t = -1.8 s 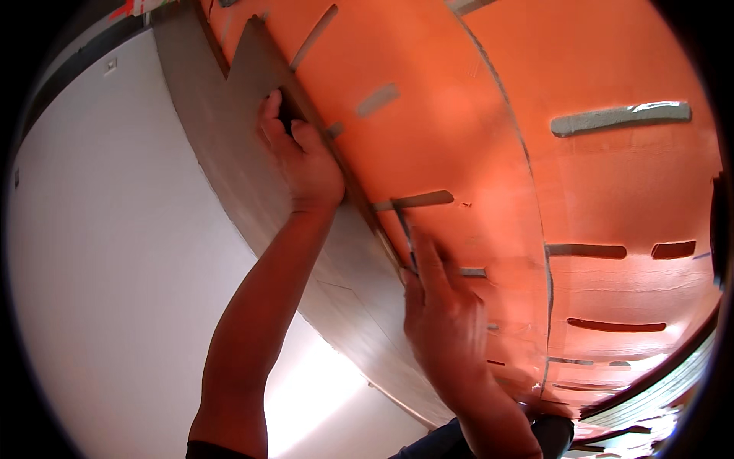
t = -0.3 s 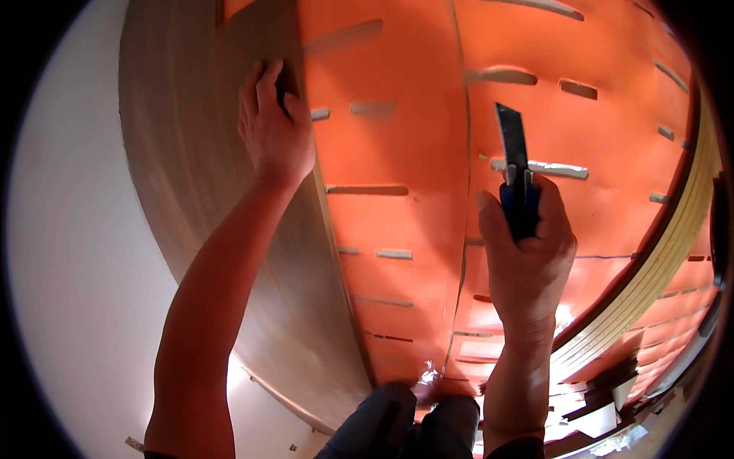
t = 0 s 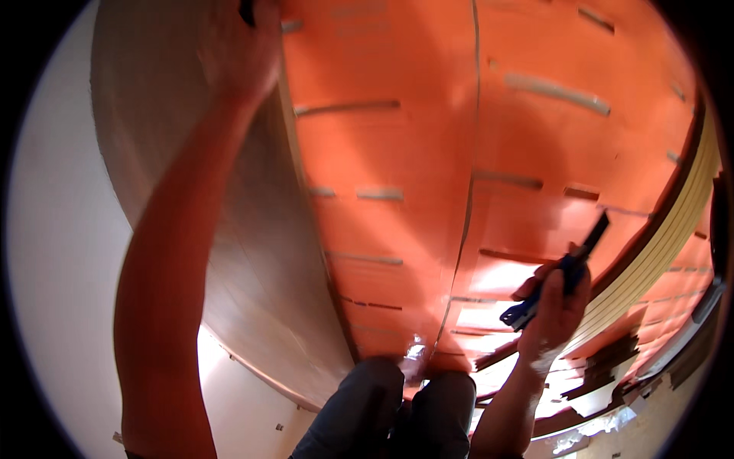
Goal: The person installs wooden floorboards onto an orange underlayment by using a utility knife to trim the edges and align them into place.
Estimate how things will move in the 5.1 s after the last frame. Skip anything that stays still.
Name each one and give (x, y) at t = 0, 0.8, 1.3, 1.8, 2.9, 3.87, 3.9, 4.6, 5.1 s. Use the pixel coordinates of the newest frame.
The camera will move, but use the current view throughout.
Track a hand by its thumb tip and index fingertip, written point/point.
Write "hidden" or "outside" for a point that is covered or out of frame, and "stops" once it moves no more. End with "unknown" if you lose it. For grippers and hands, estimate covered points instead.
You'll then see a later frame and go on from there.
blue utility knife: (559, 279) (435, 336) (391, 335) (360, 333) (352, 340) (351, 336) stops
left hand: outside (269, 194)/(257, 147) (271, 199)/(257, 149) (265, 189)/(254, 143) (277, 194)/(265, 149) stops
right hand: (557, 268)/(569, 246) (418, 344)/(440, 311) (363, 344)/(357, 318) (360, 347)/(349, 319) (343, 345)/(345, 320) (339, 339)/(345, 313) (338, 339)/(345, 313) (352, 337)/(345, 308) (341, 338)/(340, 310)

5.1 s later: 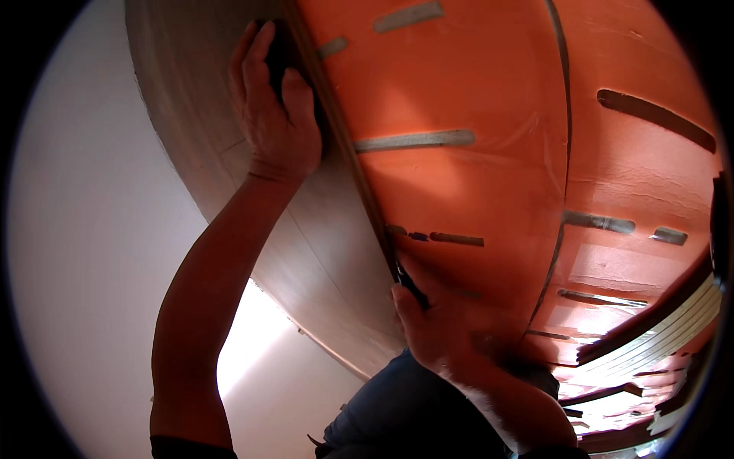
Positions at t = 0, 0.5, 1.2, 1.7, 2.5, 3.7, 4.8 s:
blue utility knife: (407, 282) (407, 287) (410, 287) (407, 278) (403, 281) (552, 285) (552, 285)
right hand: (395, 295)/(398, 257) (386, 296)/(398, 265) (396, 296)/(402, 261) (396, 290)/(396, 253) (385, 287)/(396, 254) (448, 253)/(427, 244) (452, 221)/(445, 216)

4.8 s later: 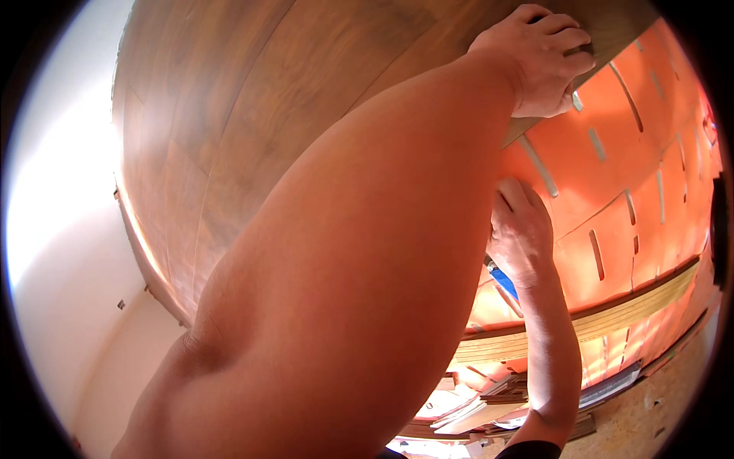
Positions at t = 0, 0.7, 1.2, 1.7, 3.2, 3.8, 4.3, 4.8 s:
blue utility knife: (501, 279) (501, 279) (501, 279) (501, 279) (501, 279) (501, 279) (497, 268) (684, 215)
left hand: (576, 97)/(588, 53) (574, 93)/(588, 51) (573, 85)/(590, 58) (537, 65)/(571, 46) (534, 75)/(568, 54) (513, 214)/(524, 250) (605, 24)/(577, 18) (572, 3)/outside
right hand: (477, 208)/(488, 206) (487, 199)/(488, 195) (478, 219)/(480, 215) (592, 228)/(592, 222) (631, 119)/(637, 120) (479, 317)/(492, 317) (496, 284)/(516, 275) (677, 221)/(680, 233)

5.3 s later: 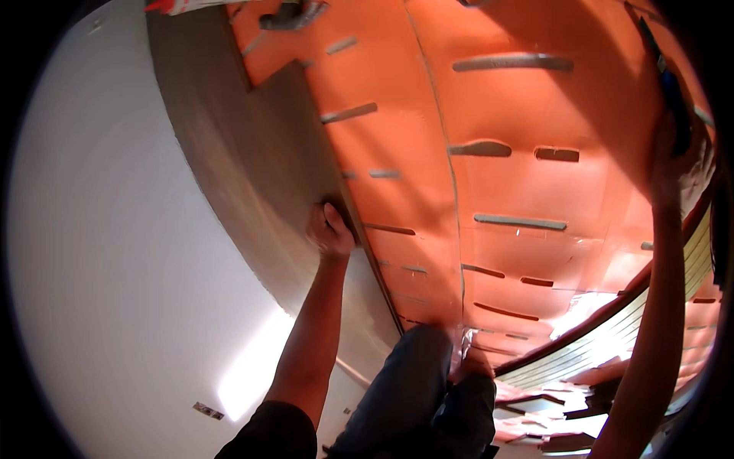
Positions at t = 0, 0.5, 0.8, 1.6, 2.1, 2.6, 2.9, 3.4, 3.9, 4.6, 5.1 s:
blue utility knife: (671, 83) (673, 97) (672, 103) (671, 119) hidden hidden hidden hidden hidden hidden hidden
left hand: (328, 204)/(333, 215) (314, 174)/(308, 197) (263, 44)/(271, 62) (301, 58)/(305, 62) (319, 70)/(319, 84) (312, 78)/(324, 84) outside unknown

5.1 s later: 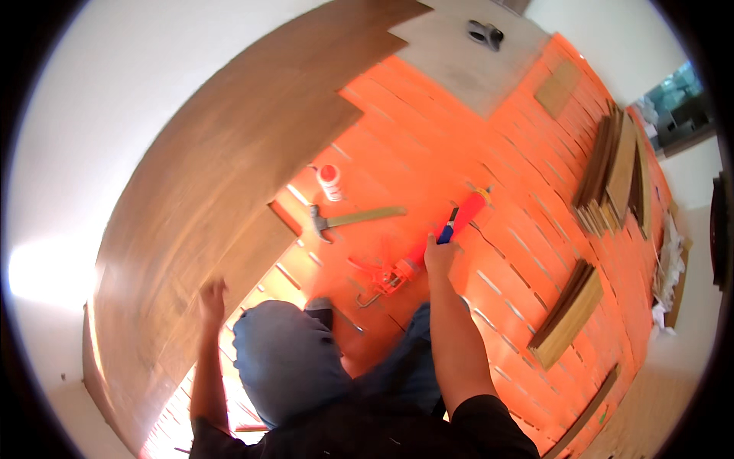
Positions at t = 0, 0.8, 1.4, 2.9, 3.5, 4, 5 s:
blue utility knife: (447, 228) (545, 254) (378, 185) (385, 328) (491, 311) (420, 240) (293, 195)
claw hammer with wooden handle: (350, 218) (350, 218) (348, 220) (367, 297) (487, 287) (478, 297) (478, 297)
red caulking gun: (427, 243) (531, 268) (491, 298) stops
left hand: (219, 279)/(223, 292) (304, 276)/(304, 282) (336, 237)/(326, 228) (352, 298)/(354, 287) (286, 323)/(290, 330) (313, 249)/(315, 256) (317, 132)/(319, 136)
right hand: (435, 238)/(452, 242) (530, 263)/(537, 255) (352, 195)/(365, 179) (386, 340)/(393, 320) (484, 312)/(489, 308) (415, 245)/(421, 229) (289, 199)/(298, 194)

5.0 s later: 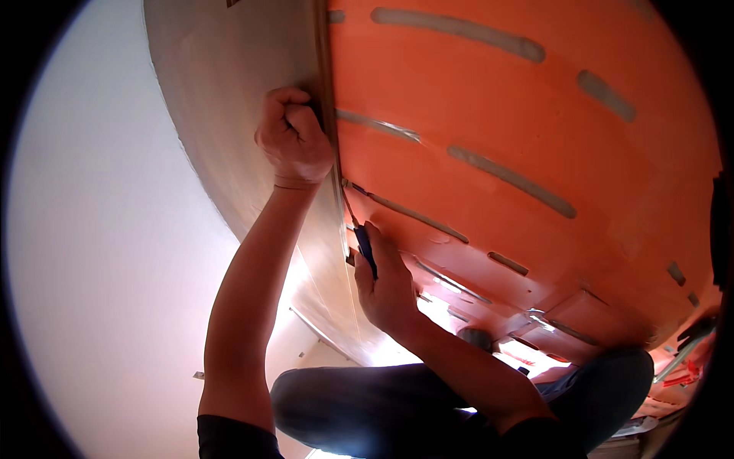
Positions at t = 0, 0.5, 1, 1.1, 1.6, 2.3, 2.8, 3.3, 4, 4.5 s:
blue utility knife: (362, 239) (362, 240) (364, 248) (377, 237) (365, 228) (349, 234) (352, 237) (350, 236) (348, 241) (350, 235)
right hand: (359, 259)/(370, 225) (357, 251)/(367, 224) (356, 255)/(366, 231) (363, 255)/(369, 229) (363, 252)/(364, 214) (353, 259)/(357, 219) (350, 260)/(358, 222) (347, 257)/(357, 217) stops

